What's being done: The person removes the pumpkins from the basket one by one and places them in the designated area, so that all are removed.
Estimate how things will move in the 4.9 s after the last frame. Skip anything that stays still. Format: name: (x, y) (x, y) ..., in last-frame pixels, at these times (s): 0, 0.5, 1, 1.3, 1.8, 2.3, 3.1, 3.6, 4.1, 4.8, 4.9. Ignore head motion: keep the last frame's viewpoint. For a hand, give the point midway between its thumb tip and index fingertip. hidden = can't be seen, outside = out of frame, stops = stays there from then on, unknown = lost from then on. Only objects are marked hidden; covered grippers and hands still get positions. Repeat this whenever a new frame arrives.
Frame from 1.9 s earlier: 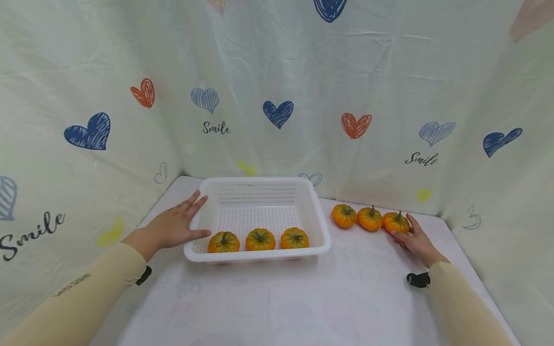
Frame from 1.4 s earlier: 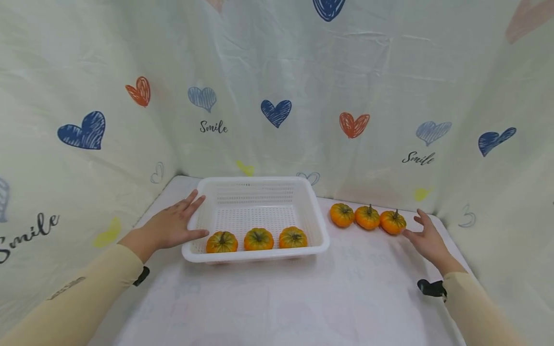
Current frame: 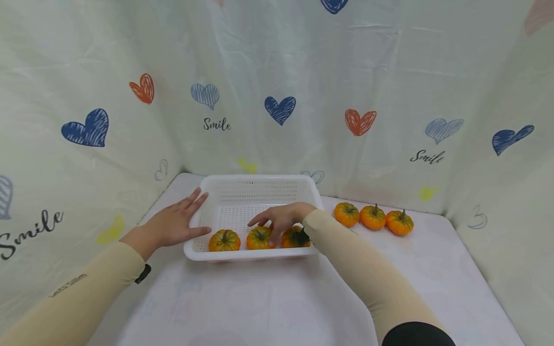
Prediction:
small orange pumpkin: (260, 238) (256, 230) (254, 231) (254, 231) (254, 230) (260, 214) (350, 200) (354, 239) stops
right hand: (255, 238) (251, 228) (250, 231) (250, 232) (250, 231) (256, 214) (350, 198) (354, 237) stops

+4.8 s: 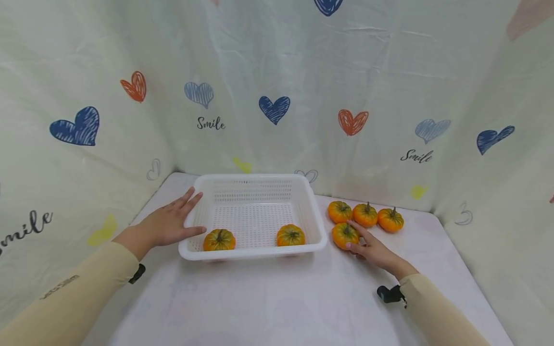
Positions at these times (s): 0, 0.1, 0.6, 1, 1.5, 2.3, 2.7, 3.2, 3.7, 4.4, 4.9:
right hand: (345, 234) (345, 234) (346, 234) (347, 235) (357, 231) (291, 184) (250, 190) (231, 200) (219, 232) (216, 240) (217, 239)

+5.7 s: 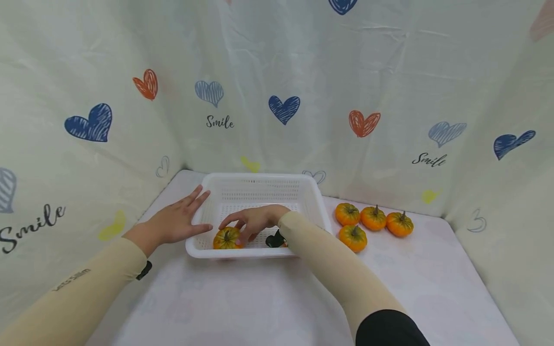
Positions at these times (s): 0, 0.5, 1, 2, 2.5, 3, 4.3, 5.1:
small orange pumpkin: (228, 239) (231, 238) (247, 221) (317, 198) (356, 209) (378, 219) (387, 246) (384, 245)
right hand: (225, 240) (227, 237) (242, 219) (316, 193) (357, 204) (378, 215) (387, 240) (384, 242)

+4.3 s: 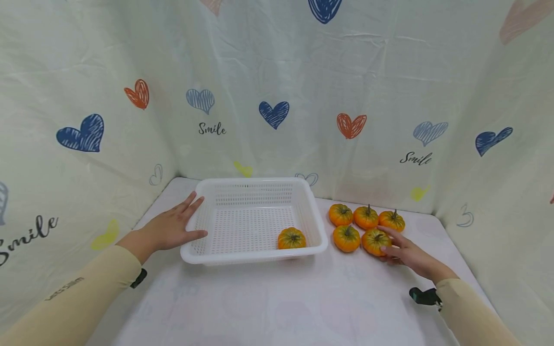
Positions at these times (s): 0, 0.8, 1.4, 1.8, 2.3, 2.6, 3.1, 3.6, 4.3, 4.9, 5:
small orange pumpkin: (292, 239) (292, 239) (292, 239) (292, 239) (292, 239) (292, 239) (292, 239) (275, 239) (258, 235) stops
right hand: (379, 239) (376, 240) (378, 241) (393, 235) (338, 190) (292, 196) (274, 222) (265, 223) (255, 229) (255, 233) (255, 234)

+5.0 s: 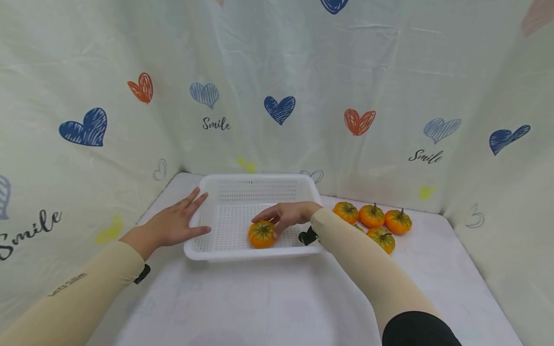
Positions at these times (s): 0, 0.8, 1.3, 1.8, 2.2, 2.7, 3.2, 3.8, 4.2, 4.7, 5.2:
small orange pumpkin: (262, 235) (259, 229) (259, 230) (260, 231) (260, 229) (260, 227) (261, 219) (301, 191) (350, 196) (393, 215) (412, 235)
right hand: (259, 232) (256, 227) (255, 230) (255, 230) (256, 228) (255, 227) (257, 218) (298, 191) (350, 194) (396, 214) (414, 234)

